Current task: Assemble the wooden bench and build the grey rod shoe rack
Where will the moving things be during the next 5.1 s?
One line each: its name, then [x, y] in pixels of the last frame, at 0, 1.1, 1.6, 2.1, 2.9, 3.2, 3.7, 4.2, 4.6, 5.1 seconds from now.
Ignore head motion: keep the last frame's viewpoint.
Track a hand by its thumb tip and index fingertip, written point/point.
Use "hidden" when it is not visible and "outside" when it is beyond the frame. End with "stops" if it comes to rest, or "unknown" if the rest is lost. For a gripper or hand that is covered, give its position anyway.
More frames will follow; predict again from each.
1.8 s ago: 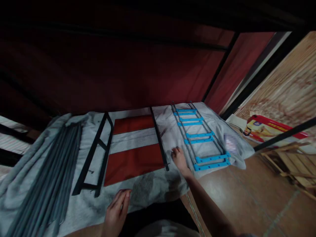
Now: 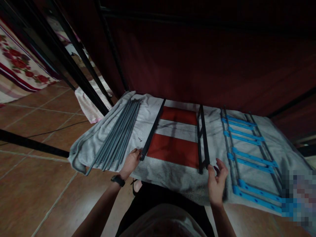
black metal bench side frame: [154, 129] [151, 127] [147, 126] stops
left hand: [139, 156]/[142, 154] [146, 153]/[146, 154] [142, 151]/[142, 152] [143, 151]/[144, 152] [144, 152]/[146, 153] stops
right hand: [212, 168]/[218, 160] [157, 162]/[158, 151] [160, 141]/[163, 136] [158, 138]/[163, 137] [160, 134]/[166, 136] [160, 137]/[167, 139] [159, 140]/[166, 140] [165, 139]/[171, 139] [164, 140]/[171, 139] [160, 141]/[167, 140]

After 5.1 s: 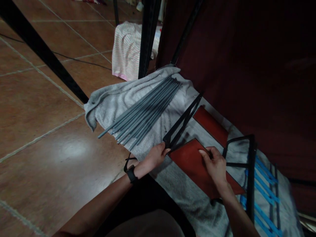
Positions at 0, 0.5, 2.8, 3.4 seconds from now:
black metal bench side frame: [184, 120] [184, 121] [189, 129] [188, 129]
right hand: [201, 151]/[204, 153] [202, 152]/[204, 152] [195, 150]/[198, 151] [195, 150]/[198, 152]

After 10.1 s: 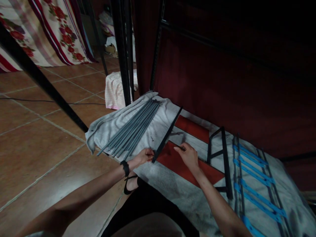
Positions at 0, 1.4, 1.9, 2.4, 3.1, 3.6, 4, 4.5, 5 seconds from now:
large reddish-brown wooden board: [188, 164] [188, 164] [186, 163] [187, 162] [188, 163] [187, 166] [189, 169] [188, 170] [188, 171]
black metal bench side frame: [168, 134] [168, 134] [169, 130] [173, 131] [175, 127] [175, 129] [176, 130] [173, 132] [170, 132]
left hand: [156, 158]/[153, 157] [156, 159]/[154, 157] [160, 157]/[159, 157] [157, 151]/[163, 133] [172, 147]/[174, 145] [171, 153]/[172, 150] [171, 156]/[172, 153] [163, 139]/[164, 134] [156, 156]/[157, 157]
right hand: [176, 147]/[179, 150] [175, 147]/[179, 149] [173, 147]/[177, 147] [179, 151]/[177, 145] [224, 176]/[228, 167] [224, 181]/[221, 172] [226, 185]/[230, 172] [199, 174]/[196, 167] [193, 172]/[191, 167]

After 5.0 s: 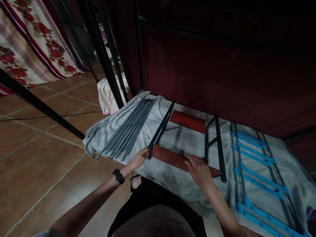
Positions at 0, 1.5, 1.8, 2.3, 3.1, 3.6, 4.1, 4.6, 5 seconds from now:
large reddish-brown wooden board: [182, 162] [183, 164] [183, 164] [186, 163] [183, 160] [187, 162] [191, 162] [188, 160] [188, 160]
left hand: [151, 153]/[152, 153] [148, 154]/[149, 156] [148, 155]/[148, 158] [156, 146]/[160, 140] [207, 171]/[220, 165] [217, 177]/[224, 175] [218, 174]/[228, 173] [214, 172]/[226, 170] [214, 171]/[226, 170]
right hand: [187, 162]/[185, 158] [161, 152]/[150, 143] [159, 152]/[150, 144] [164, 155]/[162, 137] [225, 192]/[230, 178] [216, 184]/[213, 172] [213, 176]/[211, 180] [211, 176]/[208, 176] [213, 175]/[210, 177]

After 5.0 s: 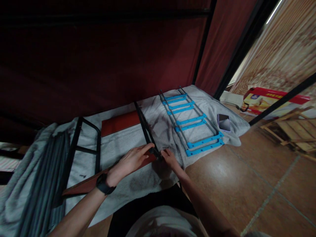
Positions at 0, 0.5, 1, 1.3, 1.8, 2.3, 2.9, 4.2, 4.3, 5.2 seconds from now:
left hand: [147, 157]/[155, 146] [147, 158]/[154, 147] [147, 159]/[155, 148] [146, 159]/[155, 148] [147, 160]/[156, 149] [147, 159]/[155, 149] [147, 159]/[155, 149] [152, 162]/[159, 152] stops

